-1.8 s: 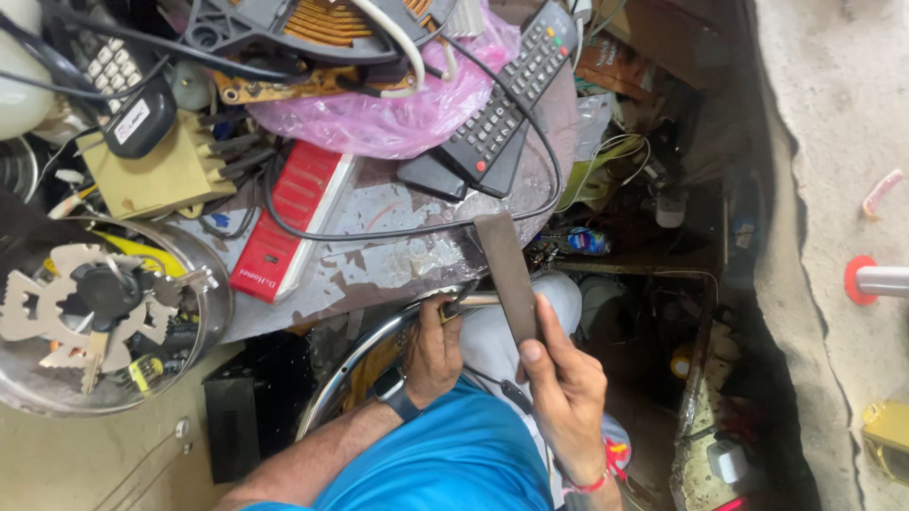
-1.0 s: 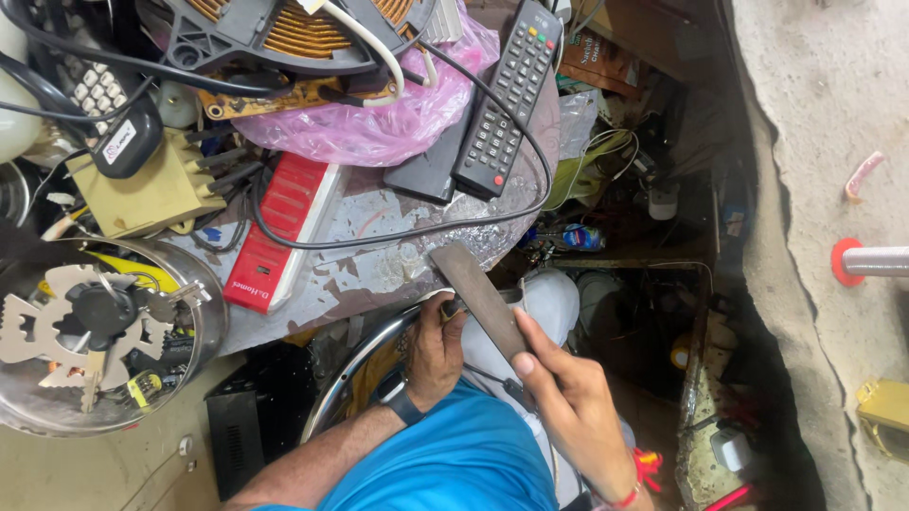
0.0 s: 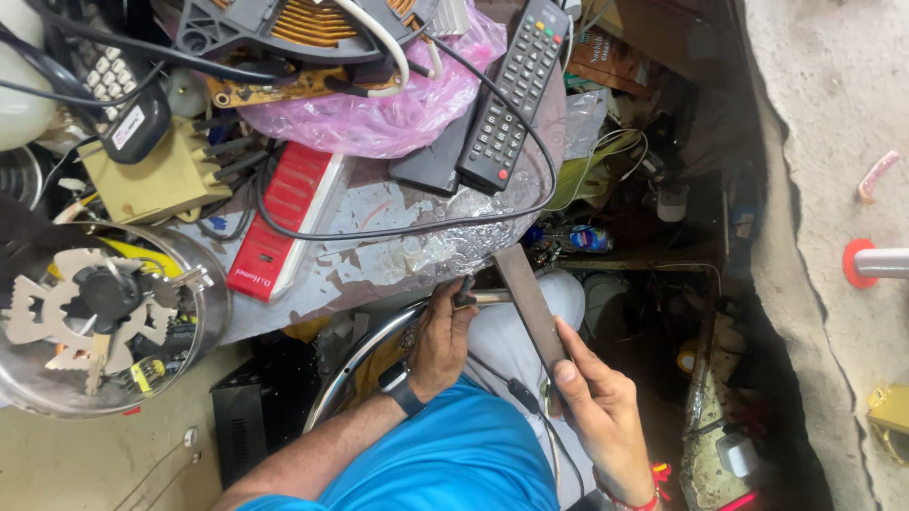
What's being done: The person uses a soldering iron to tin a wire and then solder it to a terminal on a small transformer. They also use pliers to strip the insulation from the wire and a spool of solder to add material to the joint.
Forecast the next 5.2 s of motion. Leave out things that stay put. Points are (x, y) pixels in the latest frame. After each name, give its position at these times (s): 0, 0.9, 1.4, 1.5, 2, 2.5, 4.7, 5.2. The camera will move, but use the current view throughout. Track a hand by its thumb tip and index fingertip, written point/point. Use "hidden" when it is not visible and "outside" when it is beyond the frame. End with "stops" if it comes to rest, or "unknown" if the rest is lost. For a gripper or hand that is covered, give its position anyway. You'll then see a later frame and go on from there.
flat metal file: (534, 315) (569, 342) (725, 509) outside hidden hidden hidden hidden
yellow-handled soldering iron: (462, 298) (450, 303) (563, 343) (621, 370) outside outside outside outside
left hand: (469, 307)/(464, 281) (462, 305)/(463, 287) (579, 362)/(581, 325) (637, 393)/(641, 357) outside outside unknown
right hand: (558, 366)/(556, 324) (573, 387)/(580, 350) (686, 504)/(696, 500) outside outside outside outside outside

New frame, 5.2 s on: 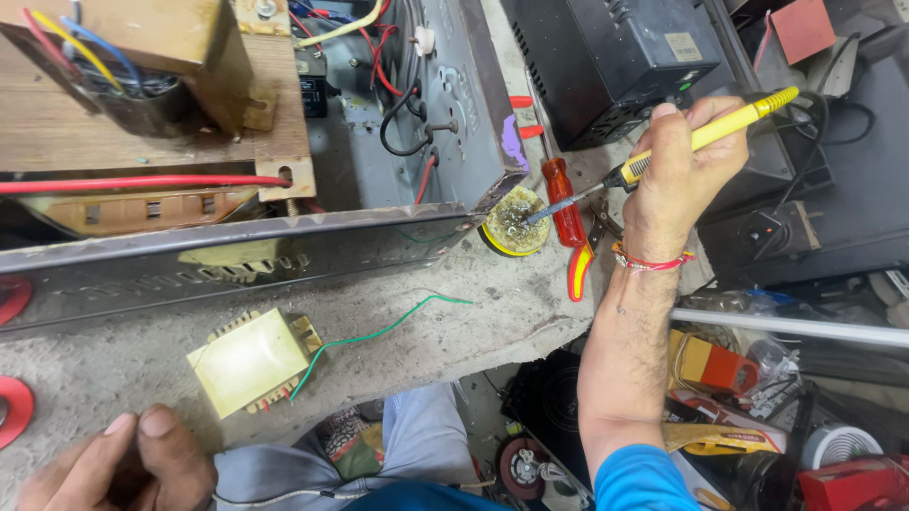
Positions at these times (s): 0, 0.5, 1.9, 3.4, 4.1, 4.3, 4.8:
yellow-handled soldering iron: (628, 172) (610, 164) (537, 345) (459, 368) stops
red spool of solder wire: (4, 355) (4, 355) (288, 459) (319, 430) stops
left hand: (153, 425)/(114, 434) (62, 463)/(17, 488) outside (265, 465)/(231, 471) stops
right hand: (668, 108)/(692, 123) (617, 122)/(639, 128) (571, 365)/(562, 333) (486, 380)/(486, 350) stops

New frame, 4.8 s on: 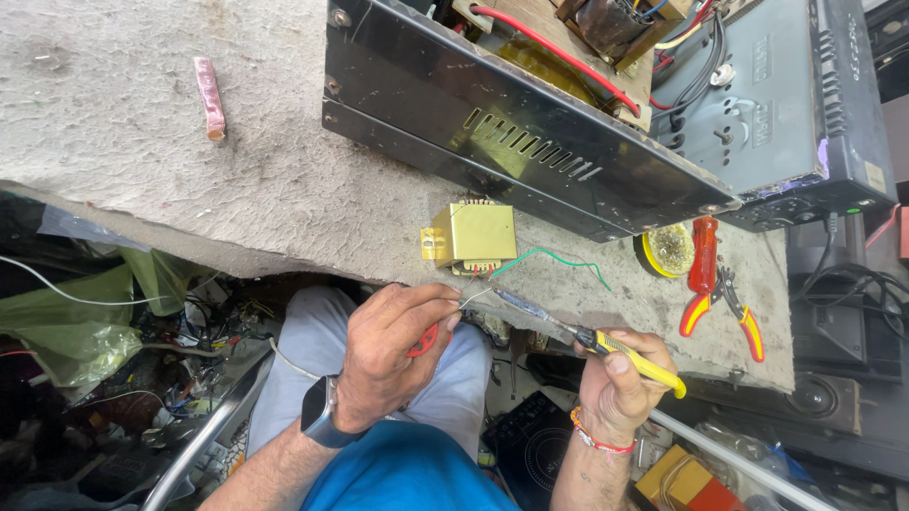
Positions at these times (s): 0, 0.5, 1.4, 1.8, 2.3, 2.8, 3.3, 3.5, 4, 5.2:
yellow-handled soldering iron: (592, 339) (594, 339) (595, 339) (599, 336) (619, 326) stops
right hand: (617, 359)/(622, 338) (619, 358)/(624, 337) (620, 359)/(625, 339) (635, 348)/(622, 335) (670, 321)/(643, 328) stops

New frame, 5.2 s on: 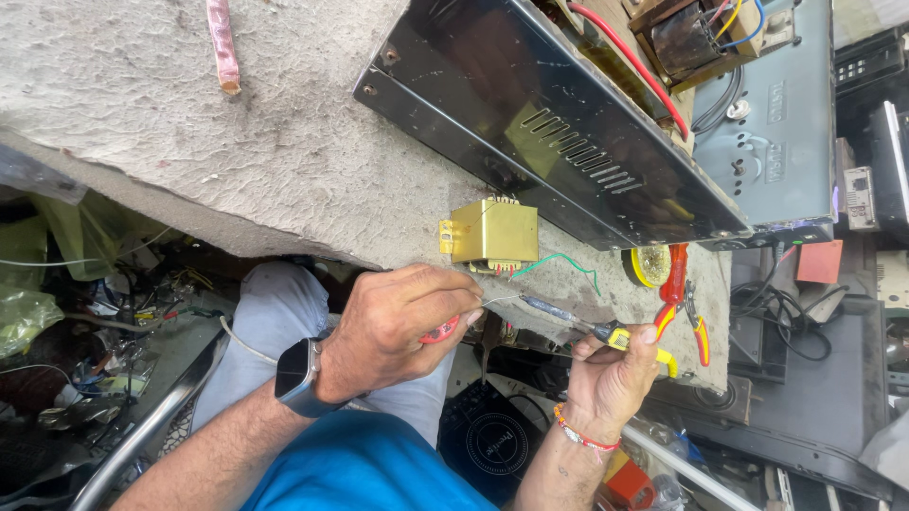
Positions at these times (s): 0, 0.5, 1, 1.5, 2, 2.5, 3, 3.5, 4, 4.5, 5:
yellow-handled soldering iron: (611, 335) (609, 335) (609, 334) (608, 335) (608, 335) (601, 337) (587, 337) (585, 337) (587, 329) stops
right hand: (657, 335)/(627, 338) (655, 333)/(627, 336) (655, 333)/(626, 335) (654, 333)/(626, 336) (652, 335)/(623, 335) (639, 348)/(628, 339) (602, 363)/(616, 338) (600, 363)/(614, 337) (621, 354)/(611, 333) stops

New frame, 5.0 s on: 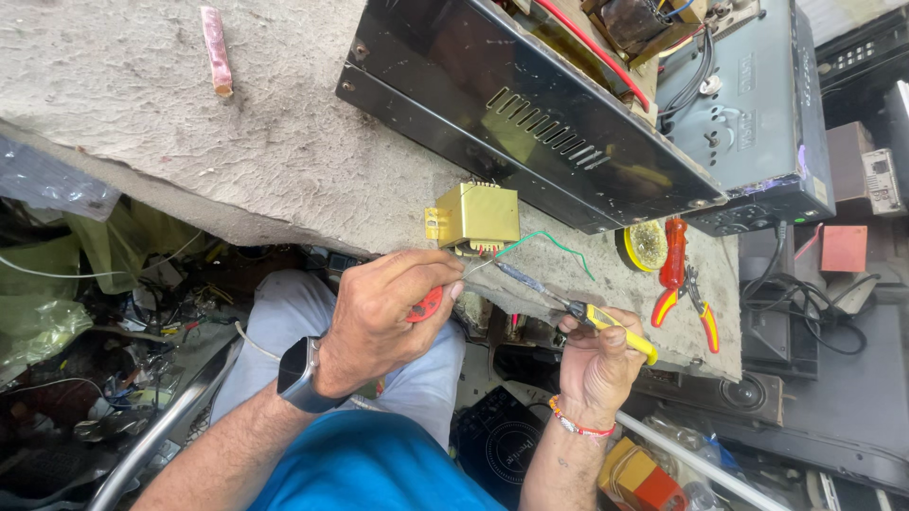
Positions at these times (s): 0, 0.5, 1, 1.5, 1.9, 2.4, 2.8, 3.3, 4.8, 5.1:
yellow-handled soldering iron: (585, 312) (586, 315) (582, 308) (583, 311) (582, 309) (576, 309) (584, 309) (606, 315) (595, 327) (594, 326)
left hand: (456, 288)/(453, 274) (459, 288)/(456, 274) (446, 292)/(442, 279) (451, 294)/(447, 281) (455, 294)/(451, 281) (461, 293)/(456, 280) (461, 295)/(459, 284) (458, 304)/(459, 290) (480, 305)/(475, 291) (481, 304)/(475, 291)
right hand: (622, 334)/(610, 317) (615, 334)/(611, 318) (605, 325)/(596, 317) (605, 331)/(597, 322) (608, 328)/(596, 321) (606, 326)/(591, 315) (605, 332)/(600, 323) (624, 338)/(615, 324) stops

